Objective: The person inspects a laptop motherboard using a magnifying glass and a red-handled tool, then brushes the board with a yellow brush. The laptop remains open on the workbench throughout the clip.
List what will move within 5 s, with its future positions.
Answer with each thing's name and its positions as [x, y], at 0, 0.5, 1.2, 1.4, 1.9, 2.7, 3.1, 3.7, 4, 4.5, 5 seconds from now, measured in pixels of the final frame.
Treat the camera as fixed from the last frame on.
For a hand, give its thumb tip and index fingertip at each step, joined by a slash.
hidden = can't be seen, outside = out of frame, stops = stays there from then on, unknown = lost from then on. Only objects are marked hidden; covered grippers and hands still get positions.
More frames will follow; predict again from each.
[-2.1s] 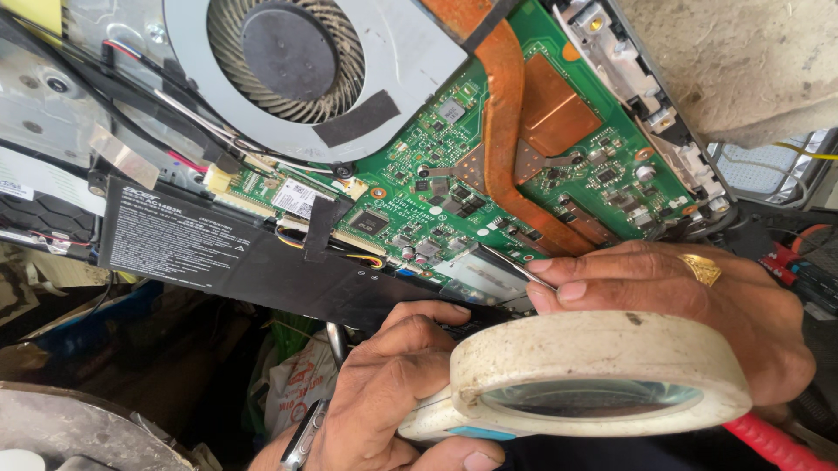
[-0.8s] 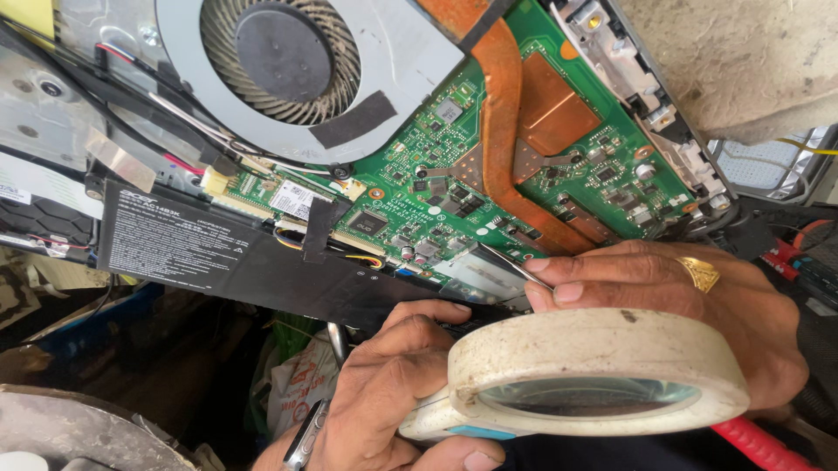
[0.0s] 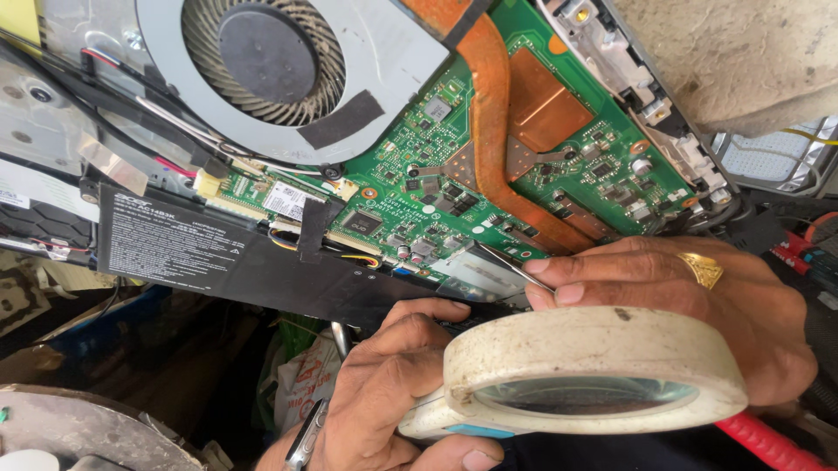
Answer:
right hand: [589, 374]/[584, 274] [609, 383]/[585, 282] [607, 372]/[585, 277] [616, 372]/[587, 289] [621, 385]/[588, 294] [608, 364]/[587, 270] [611, 364]/[562, 293] [603, 370]/[585, 270] [601, 368]/[582, 270] [611, 368]/[579, 277] [608, 371]/[564, 285]

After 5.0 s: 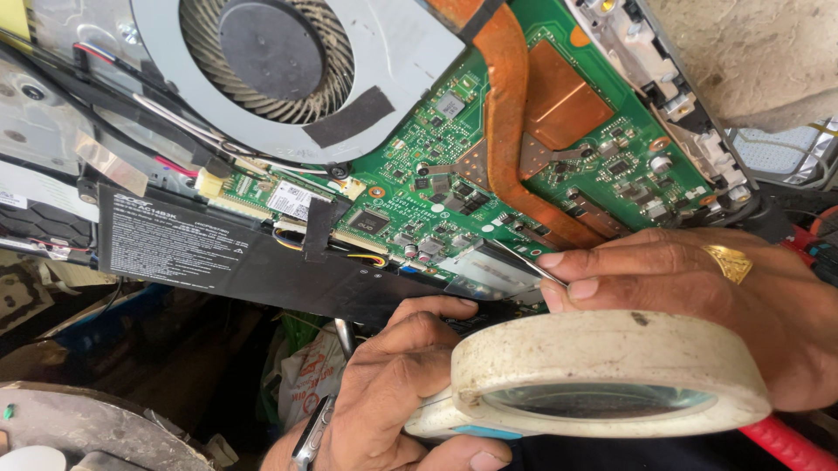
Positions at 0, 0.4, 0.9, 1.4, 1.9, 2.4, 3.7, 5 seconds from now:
white magnifying glass: [593, 379] [594, 378] [591, 379] [590, 377] [590, 377] [591, 377] [587, 376] [462, 428]
red-handled blade tool: [783, 442] [782, 440] [777, 442] [779, 442] [788, 437] [790, 437] [797, 449] [763, 51]
left hand: [503, 454]/[479, 364] [504, 454]/[479, 363] [503, 455]/[478, 365] [503, 454]/[482, 360] [503, 454]/[483, 364] [501, 456]/[479, 366] [502, 458]/[481, 369] outside/[427, 464]
right hand: [617, 370]/[572, 284] [616, 371]/[571, 285] [620, 369]/[576, 287] [607, 362]/[583, 268] [613, 352]/[566, 268] [622, 356]/[577, 271] [607, 354]/[595, 261] outside

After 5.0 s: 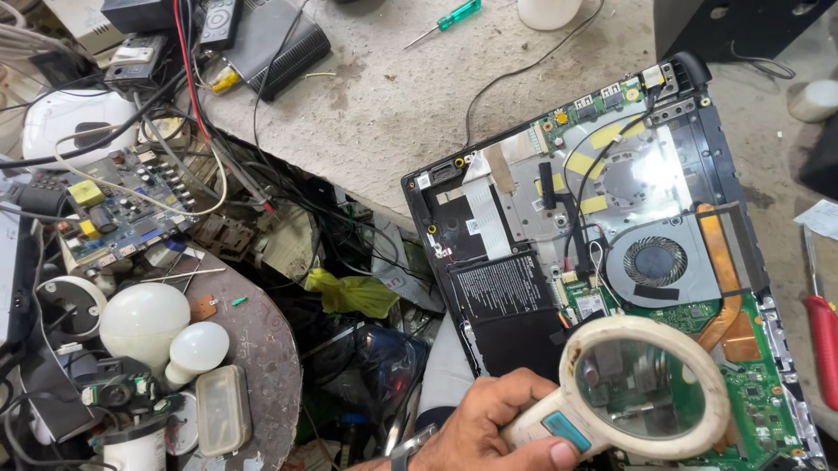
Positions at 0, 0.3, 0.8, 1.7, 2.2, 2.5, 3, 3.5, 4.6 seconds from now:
white magnifying glass: [628, 392] [604, 392] [611, 401] [598, 365] [522, 308] [452, 250] [503, 284] [526, 379] outside
yellow brush: hidden outside outside [720, 464] outside [707, 427] outside outside outside
left hand: [562, 449]/[569, 419] [562, 436]/[575, 395] [566, 434]/[572, 382] [556, 417]/[563, 365] [525, 370]/[522, 339] [457, 315]/[457, 282] [503, 363]/[507, 324] [522, 430]/[521, 388] outside
right hand: [790, 268]/[804, 249] outside outside outside/[741, 465] outside outside outside outside outside

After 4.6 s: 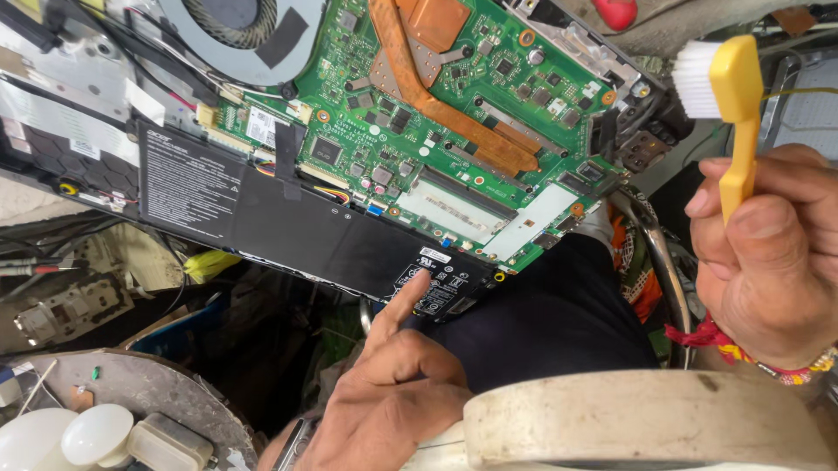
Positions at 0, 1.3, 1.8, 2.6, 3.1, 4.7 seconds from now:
white magnifying glass: [628, 425] [559, 332] [560, 337] [577, 351] [587, 355] [528, 234]
yellow brush: [740, 150] [687, 130] [670, 145] [670, 150] [639, 175] outside
left hand: [470, 433]/[462, 395] [487, 418]/[465, 347] [486, 405]/[470, 344] [485, 402]/[473, 338] [489, 404]/[472, 345] [384, 393]/[397, 306]
right hand: [772, 220]/[730, 178] [693, 202]/[697, 151] [690, 202]/[719, 152] [695, 211]/[721, 156] [676, 218]/[697, 173] [644, 401]/[601, 213]

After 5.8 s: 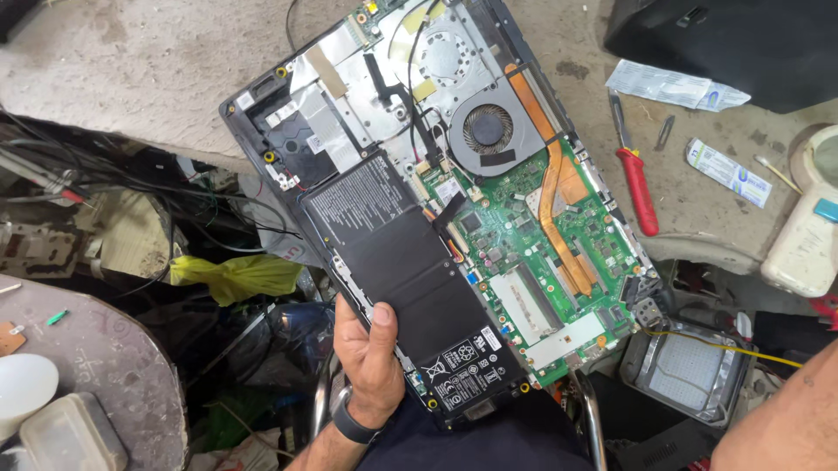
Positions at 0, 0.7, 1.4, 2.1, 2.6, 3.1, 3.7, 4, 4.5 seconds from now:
opened laptop with exposed motherboard: [443, 196] [448, 250] [468, 255] [542, 352] stops
yellow brush: hidden outside outside outside outside outside [837, 220] stops
translucent plastic bottle: hidden hidden hidden [497, 10] hidden hidden [590, 344] [601, 342] [607, 336]
left hand: [382, 307]/[379, 270] [369, 348]/[385, 327] [360, 342]/[352, 313] [459, 45]/outside unknown

